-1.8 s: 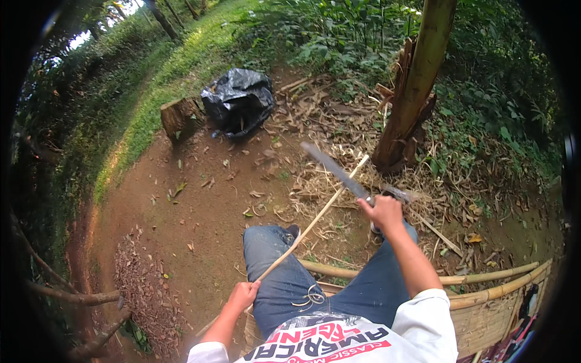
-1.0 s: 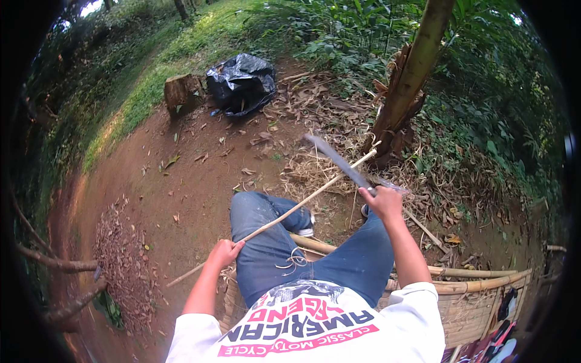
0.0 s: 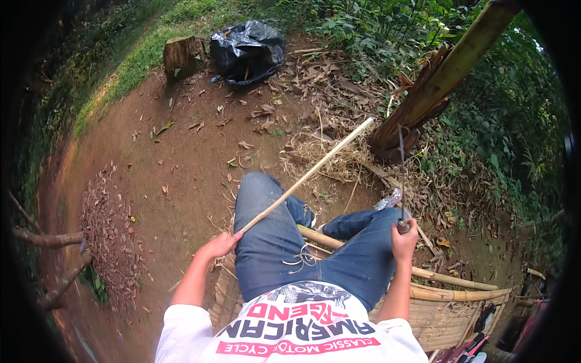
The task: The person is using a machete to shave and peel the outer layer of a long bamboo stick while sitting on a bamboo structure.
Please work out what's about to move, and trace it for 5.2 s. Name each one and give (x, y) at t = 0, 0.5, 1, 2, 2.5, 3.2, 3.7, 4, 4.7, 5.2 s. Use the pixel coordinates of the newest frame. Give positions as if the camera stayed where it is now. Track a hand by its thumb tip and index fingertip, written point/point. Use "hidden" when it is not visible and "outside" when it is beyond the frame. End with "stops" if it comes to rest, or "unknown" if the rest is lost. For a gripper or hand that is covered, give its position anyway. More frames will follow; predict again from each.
machete: (403, 186) (354, 147) (375, 159) (372, 166) (353, 173) (343, 165) (330, 174) (322, 175) (317, 180) (314, 182)
long thin bamboo stick: (279, 201) (281, 208) (284, 213) (279, 217) (278, 215) (277, 213) (275, 214) (272, 214) (274, 211) (276, 209)
right hand: (393, 224)/(403, 223) (361, 176)/(360, 184) (381, 182)/(380, 191) (386, 189)/(385, 197) (364, 198)/(367, 206) (349, 187)/(352, 199) (342, 193)/(346, 203) (328, 200)/(333, 209) stops

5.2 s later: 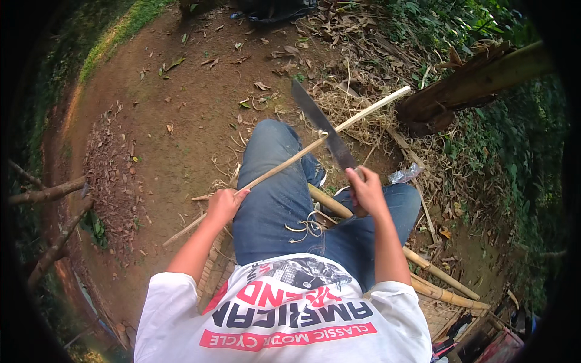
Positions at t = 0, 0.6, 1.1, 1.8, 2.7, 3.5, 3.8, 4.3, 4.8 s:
machete: (334, 142) (353, 130) (306, 153) (334, 139) (291, 162) (333, 130) (362, 115) (324, 137) (322, 138)
right hand: (347, 170)/(350, 180) (350, 155)/(352, 168) (321, 181)/(327, 189) (334, 169)/(335, 180) (300, 190)/(311, 195) (343, 167)/(347, 163) (354, 161)/(357, 153) (343, 181)/(344, 176) (343, 180)/(343, 173)

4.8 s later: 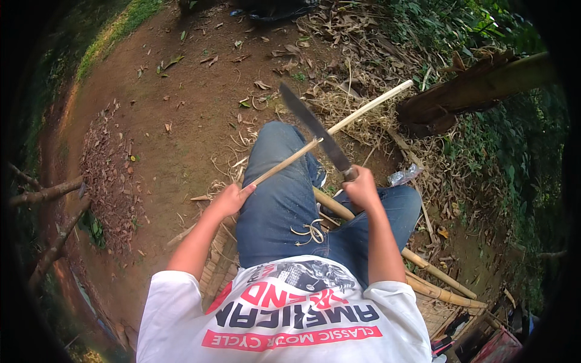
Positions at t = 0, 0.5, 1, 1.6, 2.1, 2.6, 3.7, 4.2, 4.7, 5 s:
machete: (325, 141) (349, 130) (308, 152) (320, 152) (321, 148) (293, 168) (381, 165) (362, 132) (339, 140) (340, 139)
long thin bamboo stick: (290, 160) (288, 161) (284, 163) (282, 163) (281, 165) (286, 158) (283, 159) (285, 176) stops
left hand: (255, 186)/(235, 203) (255, 186)/(237, 201) (254, 184)/(235, 202) (255, 184)/(237, 201) (255, 187)/(239, 202) (252, 185)/(239, 202) (255, 179)/(244, 189) (253, 199)/(240, 209) stops
right hand: (346, 183)/(345, 176) (343, 181)/(346, 176) (329, 195)/(330, 188) (330, 194)/(333, 191) (329, 198)/(329, 195) (321, 202)/(322, 196) (370, 206)/(373, 204) (355, 172)/(357, 167) (350, 180)/(352, 176) (348, 175)/(349, 168)

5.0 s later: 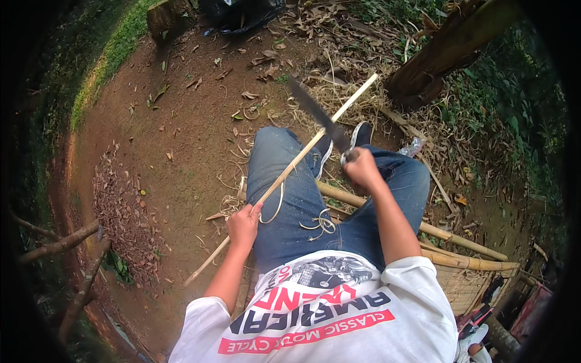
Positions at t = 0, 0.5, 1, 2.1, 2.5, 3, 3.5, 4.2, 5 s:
machete: (330, 128) (316, 135) (337, 120) (315, 149) (319, 144) (297, 166) (296, 172) (307, 157) (299, 160)
right hand: (346, 162)/(346, 155) (348, 171)/(345, 165) (347, 163)/(346, 157) (338, 188)/(336, 181) (336, 188)/(335, 184) (333, 201)/(332, 196) (331, 202)/(330, 196) (334, 195)/(332, 189) (331, 195)/(328, 186)

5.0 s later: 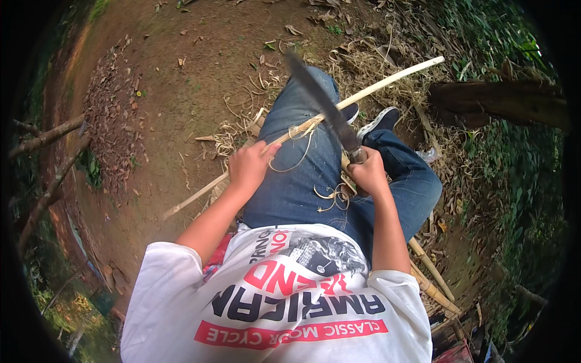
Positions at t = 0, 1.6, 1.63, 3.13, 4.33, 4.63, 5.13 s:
machete: (333, 116) (401, 72) (401, 72) (375, 91) (327, 109) (330, 107) (319, 113)
long thin bamboo stick: (300, 129) (313, 113) stops
right hand: (350, 167)/(350, 157) (396, 118)/(396, 116) (393, 117)/(393, 115) (375, 137)/(376, 132) (354, 154)/(355, 146) (346, 154)/(349, 143) (340, 159)/(345, 142)

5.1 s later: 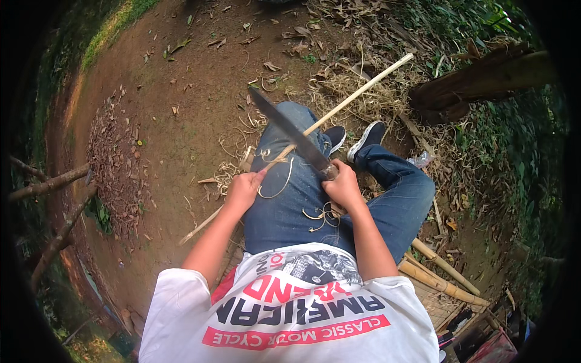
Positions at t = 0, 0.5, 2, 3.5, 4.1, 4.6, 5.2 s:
machete: (301, 142) (388, 137) (316, 130) (360, 111) (369, 104) (329, 118) (312, 131)
long thin bamboo stick: (293, 146) (303, 140) (292, 163) (298, 163) (301, 161) (301, 156) (303, 153)
left hand: (265, 171)/(255, 187) (263, 170)/(252, 185) (257, 192)/(250, 201) (262, 187)/(252, 197) (264, 186)/(255, 195) (260, 188)/(250, 197) (259, 186)/(249, 195)
right hand: (327, 181)/(330, 165) (373, 178)/(375, 177) (338, 151)/(362, 160) (378, 134)/(399, 148) (388, 130)/(409, 142) (358, 142)/(380, 148) (341, 147)/(366, 150)

